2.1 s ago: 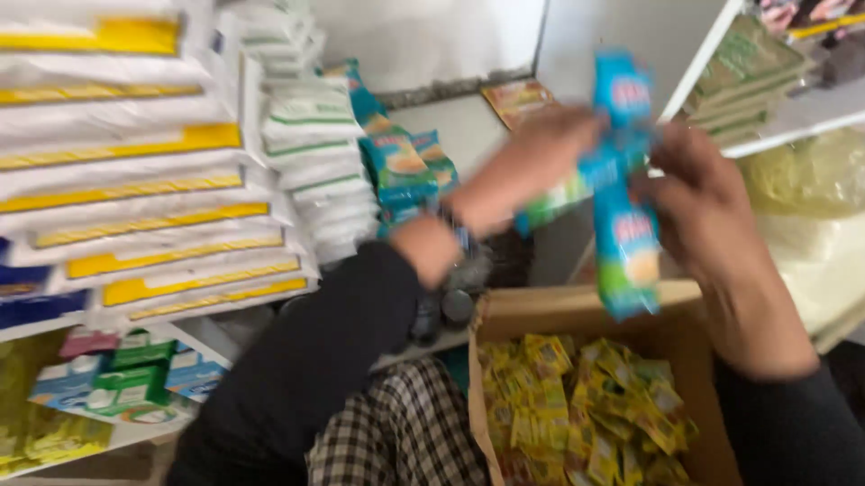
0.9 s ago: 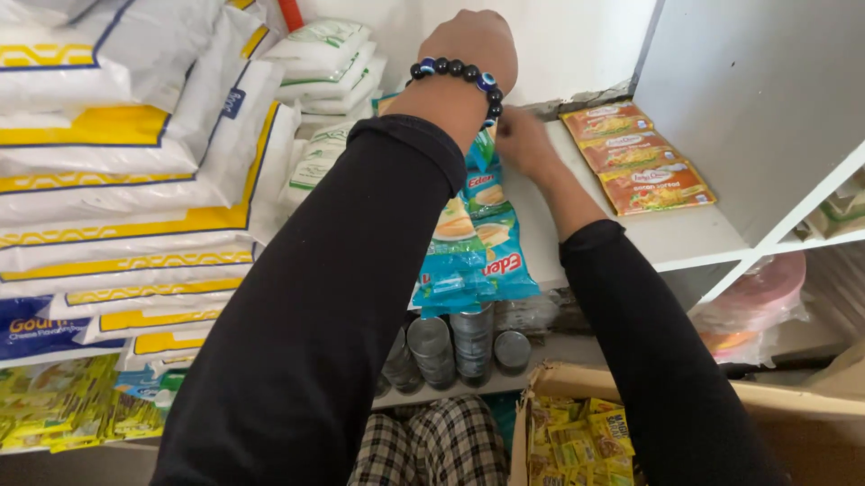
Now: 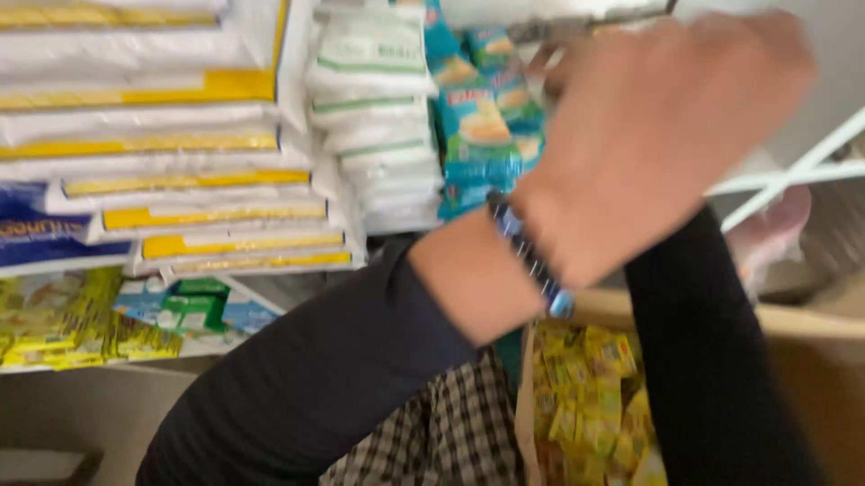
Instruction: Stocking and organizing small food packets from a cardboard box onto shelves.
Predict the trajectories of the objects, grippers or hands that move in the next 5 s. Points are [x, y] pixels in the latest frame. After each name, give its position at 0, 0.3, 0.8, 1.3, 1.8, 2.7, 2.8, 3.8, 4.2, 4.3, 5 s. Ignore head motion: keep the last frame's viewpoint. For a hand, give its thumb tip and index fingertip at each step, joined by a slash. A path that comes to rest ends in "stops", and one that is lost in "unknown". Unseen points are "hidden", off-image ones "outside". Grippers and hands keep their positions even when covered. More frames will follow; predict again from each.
yellow Knorr seasoning sachet strip: hidden hidden [712, 373] [712, 373] [703, 406] [777, 402] [794, 409] [761, 337] [861, 391] [846, 394] [807, 371]
left hand: [742, 103]/[733, 77] [677, 316]/[669, 297] [639, 436]/[628, 419] [579, 455]/[578, 448] [622, 363]/[622, 352] [791, 414]/[784, 391] [806, 454]/[812, 387] [724, 307]/[741, 293] [767, 379]/[780, 325] [781, 400]/[803, 353] [722, 323]/[749, 294]
right hand: [622, 97]/[610, 86] [840, 267]/[818, 254] [670, 415]/[686, 416] [700, 432]/[683, 391] [685, 453]/[675, 445] [812, 424]/[808, 421] [844, 420]/[837, 416] [778, 426]/[762, 402] outside outside [813, 422]/[802, 398]

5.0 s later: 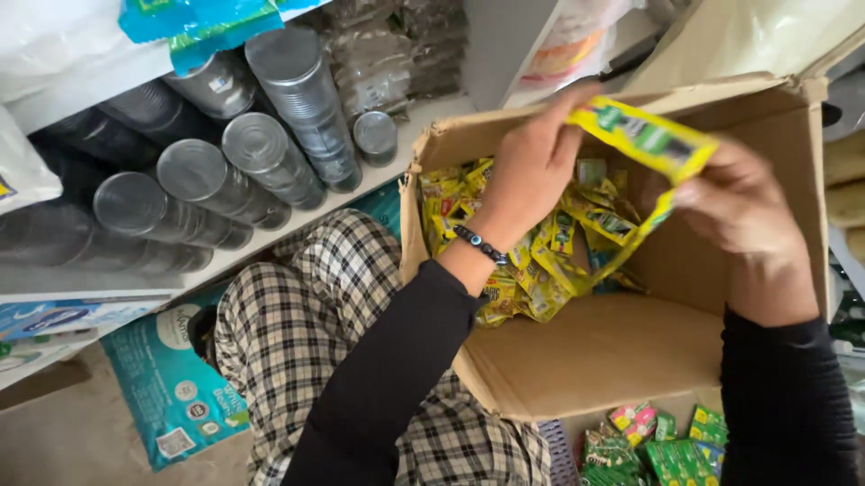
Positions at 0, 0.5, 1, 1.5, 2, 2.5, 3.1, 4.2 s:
yellow Knorr seasoning sachet strip: [662, 146] [685, 133] [621, 103] [639, 128] [723, 189] [690, 199] [621, 150] [769, 150]
left hand: [579, 120]/[601, 71] [658, 198]/[669, 157] [618, 118]/[630, 112] [639, 131]/[632, 91] [696, 227]/[701, 151] [678, 216]/[734, 182] [597, 105]/[609, 98] [653, 208]/[639, 175]
right hand: [669, 196]/[659, 176] [704, 147]/[717, 142] [632, 215]/[617, 193] [665, 194]/[644, 189] [789, 204]/[751, 186] [746, 158]/[703, 173] [627, 178]/[624, 154] outside/[861, 102]

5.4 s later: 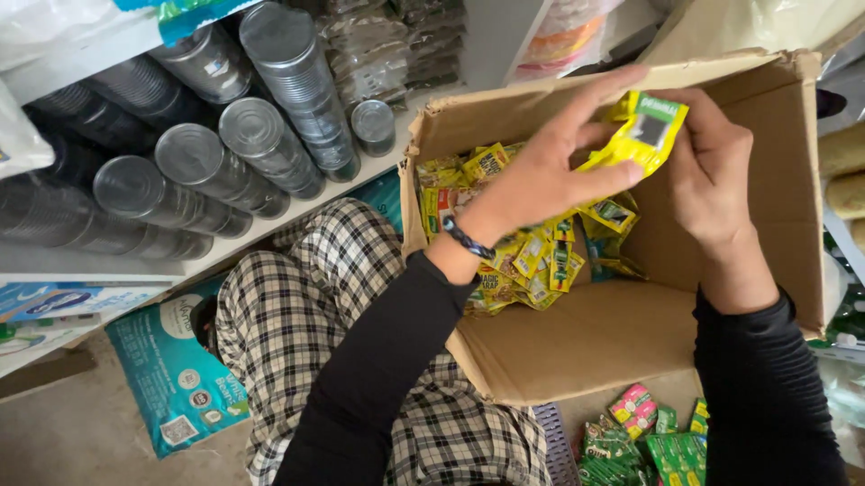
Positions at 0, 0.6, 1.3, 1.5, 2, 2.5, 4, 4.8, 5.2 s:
yellow Knorr seasoning sachet strip: [638, 138] [619, 136] [645, 116] [688, 92] [371, 279] [302, 389] outside [211, 465] [203, 467]
left hand: [626, 162]/[629, 75] [629, 115]/[611, 64] [573, 70]/[601, 29] [577, 154]/[582, 109] [312, 375]/[425, 327] outside/[314, 445] outside outside outside
right hand: [663, 125]/[645, 104] [635, 133]/[617, 120] [668, 111]/[673, 83] [815, 4]/outside [292, 126]/[249, 96] [329, 327]/[292, 308] [159, 412]/[150, 402] [203, 391]/[213, 384] [183, 397]/[185, 374]

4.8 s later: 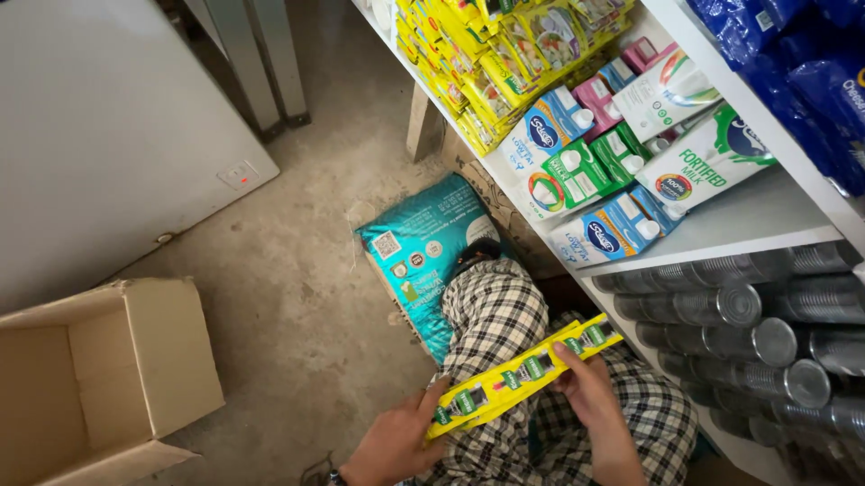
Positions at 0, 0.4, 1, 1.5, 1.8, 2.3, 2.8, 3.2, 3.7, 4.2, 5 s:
yellow Knorr seasoning sachet strip: [520, 377] [518, 369] [508, 375] [547, 140] outside outside outside hidden hidden hidden hidden
left hand: [445, 446]/[442, 376] [455, 438]/[448, 379] [437, 420]/[439, 404] [454, 202]/[441, 183] outside outside [547, 278]/[547, 258] outside outside outside outside
right hand: [560, 347]/[555, 345] [564, 340]/[566, 326] [558, 338]/[561, 321] [619, 106]/[625, 86] outside [632, 46]/[653, 24] [625, 381]/[629, 365] outside outside outside outside

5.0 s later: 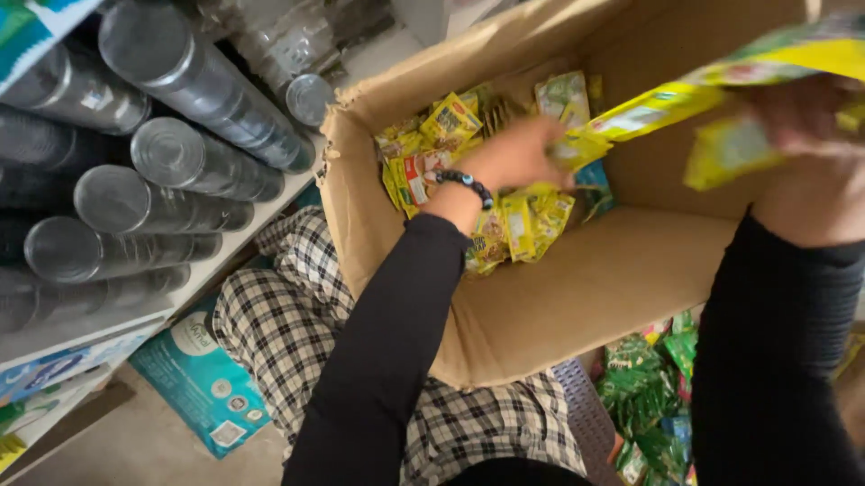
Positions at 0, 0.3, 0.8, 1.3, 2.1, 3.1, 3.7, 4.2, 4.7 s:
yellow Knorr seasoning sachet strip: [689, 97] [673, 110] [590, 107] [753, 72] [739, 7] [715, 57] [730, 68] outside [646, 95]
left hand: [566, 173]/[567, 135] [544, 86]/[553, 40] [559, 66]/[580, 8] [548, 118]/[552, 100] [570, 72]/outside [603, 133]/[599, 63] [590, 114]/[623, 62] [541, 16]/outside [478, 12]/outside
right hand: [710, 86]/[670, 75] [685, 84]/[641, 80] [608, 97]/[607, 102] [803, 83]/[762, 86] [755, 48]/outside unknown

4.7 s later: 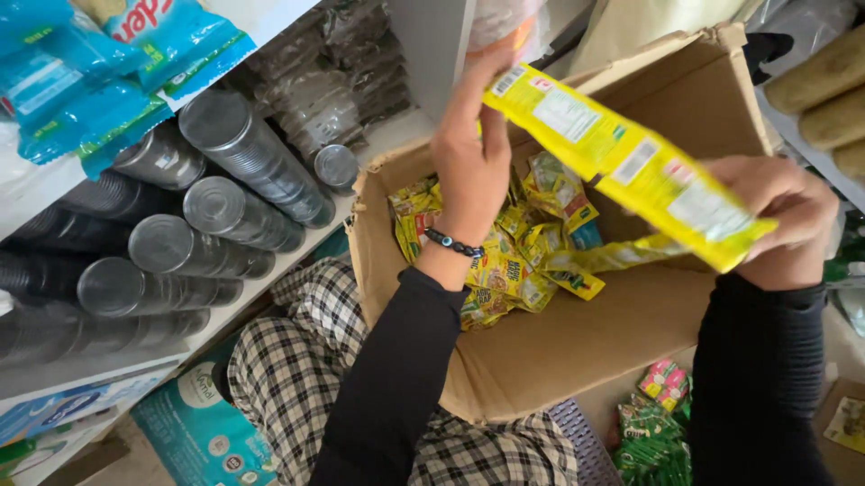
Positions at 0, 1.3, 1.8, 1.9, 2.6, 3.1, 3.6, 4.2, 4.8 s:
yellow Knorr seasoning sachet strip: [629, 165] [579, 188] [646, 118] [642, 111] [564, 110] [664, 81] [693, 96] [692, 105] [692, 104]
left hand: [488, 100]/[496, 63] [544, 173]/[534, 178] [607, 143]/[632, 135] [606, 154]/[629, 129] [551, 96]/[557, 75] [612, 153]/[612, 122] [610, 161]/[616, 168] [596, 204]/[599, 187] [599, 169]/[595, 152]
right hand: [731, 241]/[722, 220] [649, 187]/[613, 168] [679, 126]/[651, 99] [667, 117]/[648, 92] [564, 198]/[554, 135] [648, 115]/[645, 90] [803, 37]/[751, 26] [797, 60]/[763, 47] [816, 63]/[770, 52]

